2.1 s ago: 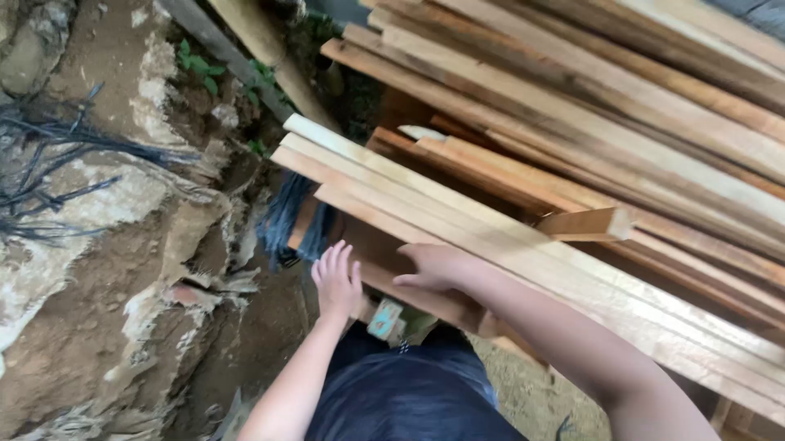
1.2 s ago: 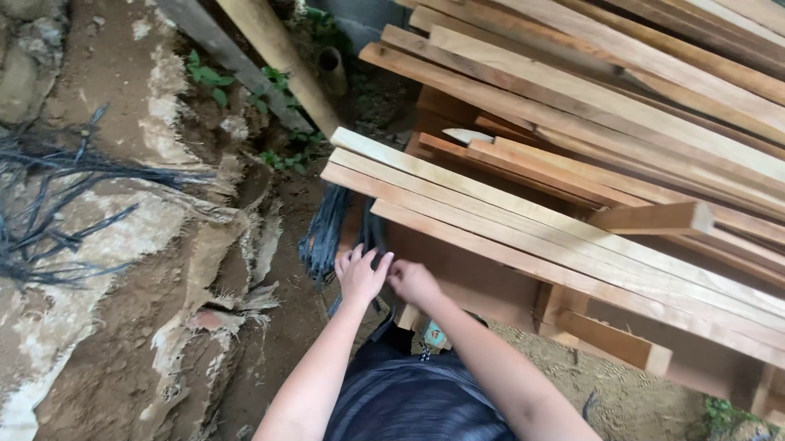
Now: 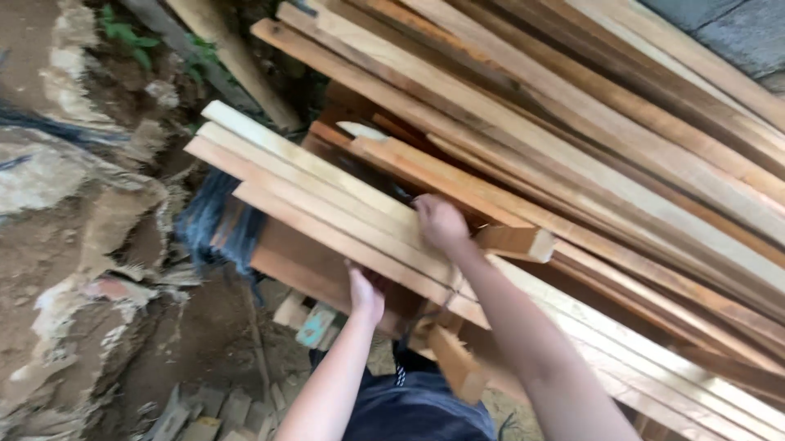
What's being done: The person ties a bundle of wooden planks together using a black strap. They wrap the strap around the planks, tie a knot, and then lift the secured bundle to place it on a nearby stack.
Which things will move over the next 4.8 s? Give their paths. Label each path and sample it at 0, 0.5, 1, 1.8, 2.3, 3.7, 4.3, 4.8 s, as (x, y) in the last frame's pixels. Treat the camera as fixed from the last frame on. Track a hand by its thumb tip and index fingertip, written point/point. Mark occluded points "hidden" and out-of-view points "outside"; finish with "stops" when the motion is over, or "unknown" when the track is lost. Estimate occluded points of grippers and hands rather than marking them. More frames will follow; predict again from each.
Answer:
black plastic strap: (451, 292) (457, 297) (458, 300) (478, 271) (457, 294) (428, 224) (448, 212) (416, 232)
left hand: (341, 254)/(370, 251) (361, 251)/(383, 246) (357, 255)/(374, 248) (379, 310)/(398, 314) (381, 328)/(391, 351) (376, 326)/(379, 347) (395, 309)/(394, 330) (416, 288)/(420, 285)
right hand: (416, 205)/(417, 206) (411, 198)/(411, 220) (406, 190)/(417, 207) (484, 314)/(482, 301) (470, 286)/(456, 272) (436, 228)/(432, 232) (444, 224)/(434, 230) (444, 237)/(428, 225)

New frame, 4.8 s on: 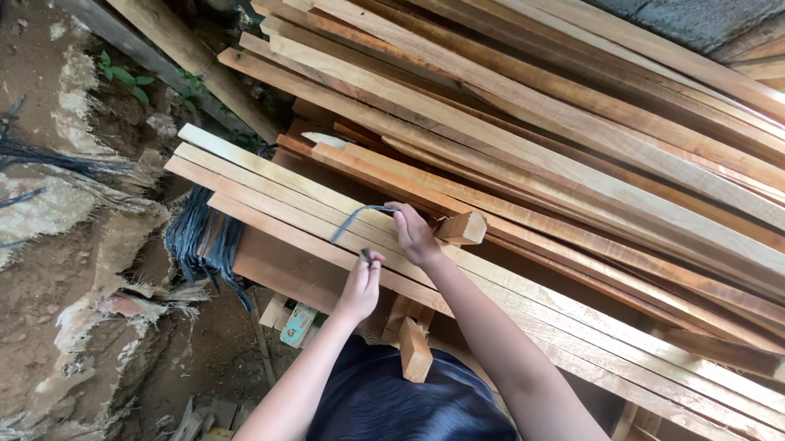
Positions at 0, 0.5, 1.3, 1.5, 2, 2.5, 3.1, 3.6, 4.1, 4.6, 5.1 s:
black plastic strap: (374, 209) (391, 213) (394, 209) (398, 204) (396, 216) (396, 215) (398, 226) (394, 222) (395, 220) (391, 231) (389, 234)
left hand: (378, 264)/(383, 261) (399, 217)/(401, 208) (401, 214)/(394, 215) (401, 198)/(405, 204) (403, 219)/(400, 215) (398, 215)/(397, 214) (414, 225)/(407, 217) (404, 218)/(401, 214) (392, 212)/(397, 215) (380, 225)/(392, 228) (381, 226)/(392, 232)
right hand: (400, 212)/(385, 203) (393, 218)/(392, 222) (402, 207)/(399, 225) (402, 207)/(401, 224) (406, 209)/(408, 208) (404, 215)/(419, 213) (409, 222)/(401, 215) (408, 230)/(401, 227) (408, 209)/(401, 207) (407, 216)/(407, 219) (397, 219)/(402, 226)

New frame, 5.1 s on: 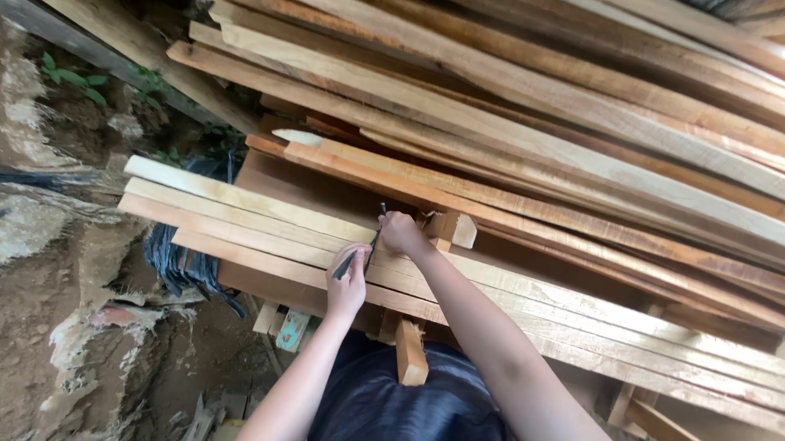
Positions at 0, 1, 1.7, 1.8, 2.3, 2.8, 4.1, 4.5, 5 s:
black plastic strap: (373, 244) (369, 224) (369, 257) (369, 257) (367, 231) (372, 236) stops
left hand: (361, 248)/(374, 251) (370, 220)/(376, 242) (372, 279)/(347, 251) (367, 274)/(355, 250) (374, 234)/(375, 249) (380, 246)/(378, 260) stops
right hand: (381, 220)/(386, 226) (382, 215)/(377, 226) (382, 219)/(374, 230) (381, 219)/(374, 231) (381, 220)/(375, 233) (385, 217)/(377, 226) (375, 229)/(375, 243) stops

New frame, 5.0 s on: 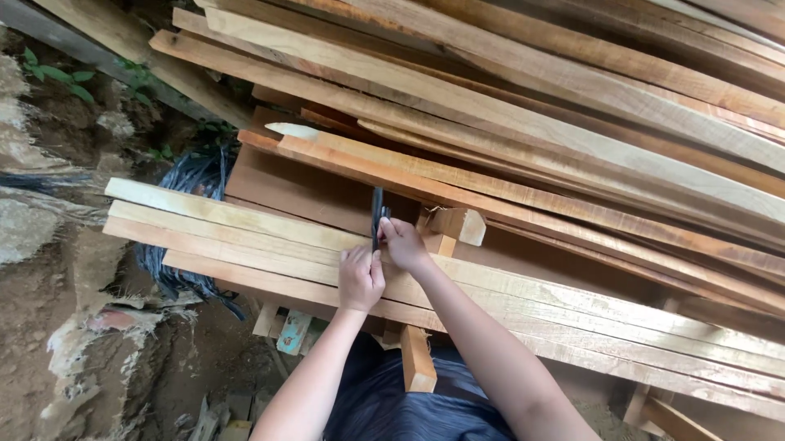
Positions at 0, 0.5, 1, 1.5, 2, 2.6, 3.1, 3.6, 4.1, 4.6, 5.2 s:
black plastic strap: (377, 236) (378, 237) (371, 250) (361, 234) (369, 240) (373, 238) (369, 246) stops
left hand: (378, 248)/(378, 265) (383, 251)/(379, 272) (370, 269)/(354, 244) (368, 237)/(372, 247) (377, 250)/(373, 269) (374, 255)/(375, 248) (372, 252)/(373, 266) stops
right hand: (383, 221)/(378, 237) (375, 219)/(367, 228) (372, 226)/(366, 228) (373, 220)/(366, 229) (372, 215)/(366, 225) (374, 203)/(369, 210) (377, 203)/(370, 211) (376, 203)/(370, 212) (377, 231)/(378, 235) (371, 263)/(366, 249) (373, 235)/(377, 239)

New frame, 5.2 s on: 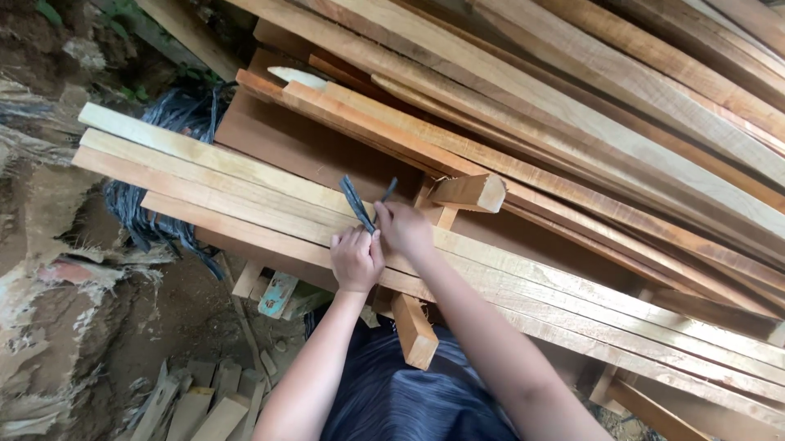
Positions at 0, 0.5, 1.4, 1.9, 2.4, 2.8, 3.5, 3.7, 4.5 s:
black plastic strap: (373, 224) (373, 220) (373, 217) (378, 219) (378, 196) (379, 201) (375, 202) (377, 203) (375, 211)
left hand: (379, 229)/(376, 234) (377, 229)/(374, 235) (376, 227)/(379, 243) (357, 207)/(364, 216) (375, 194)/(375, 183) (364, 202)/(367, 201) (368, 201)/(366, 199) (371, 205)/(369, 202) (376, 205)/(372, 201)
right hand: (379, 207)/(382, 212) (380, 181)/(374, 192) (375, 189)/(371, 200) (372, 191)/(377, 193) (372, 189)/(373, 205) (375, 189)/(376, 196) (378, 201)/(371, 195) (382, 201)/(375, 195) (369, 220)/(379, 215)

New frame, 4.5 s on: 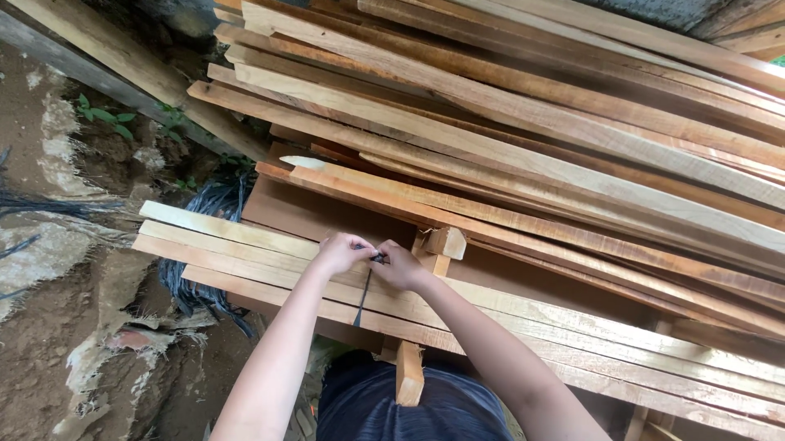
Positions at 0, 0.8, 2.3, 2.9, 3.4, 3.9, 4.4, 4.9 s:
bundle of pale wooden planks: (456, 320) (456, 320) (456, 320) (456, 320) (457, 310) (459, 315) (459, 302) (459, 300)
left hand: (375, 255)/(372, 252) (360, 241)/(358, 238) (378, 251)/(373, 253) (375, 255)/(371, 255) (345, 303)/(313, 319) (357, 287)/(353, 293) (353, 277)/(356, 297) (273, 306)/(269, 305)
right hand: (370, 269)/(380, 264) (377, 272)/(391, 275) (377, 224)/(371, 232) (381, 222)/(374, 229) (355, 262)/(373, 256) (349, 281)/(373, 265) (349, 268)/(369, 248) (288, 286)/(292, 274)

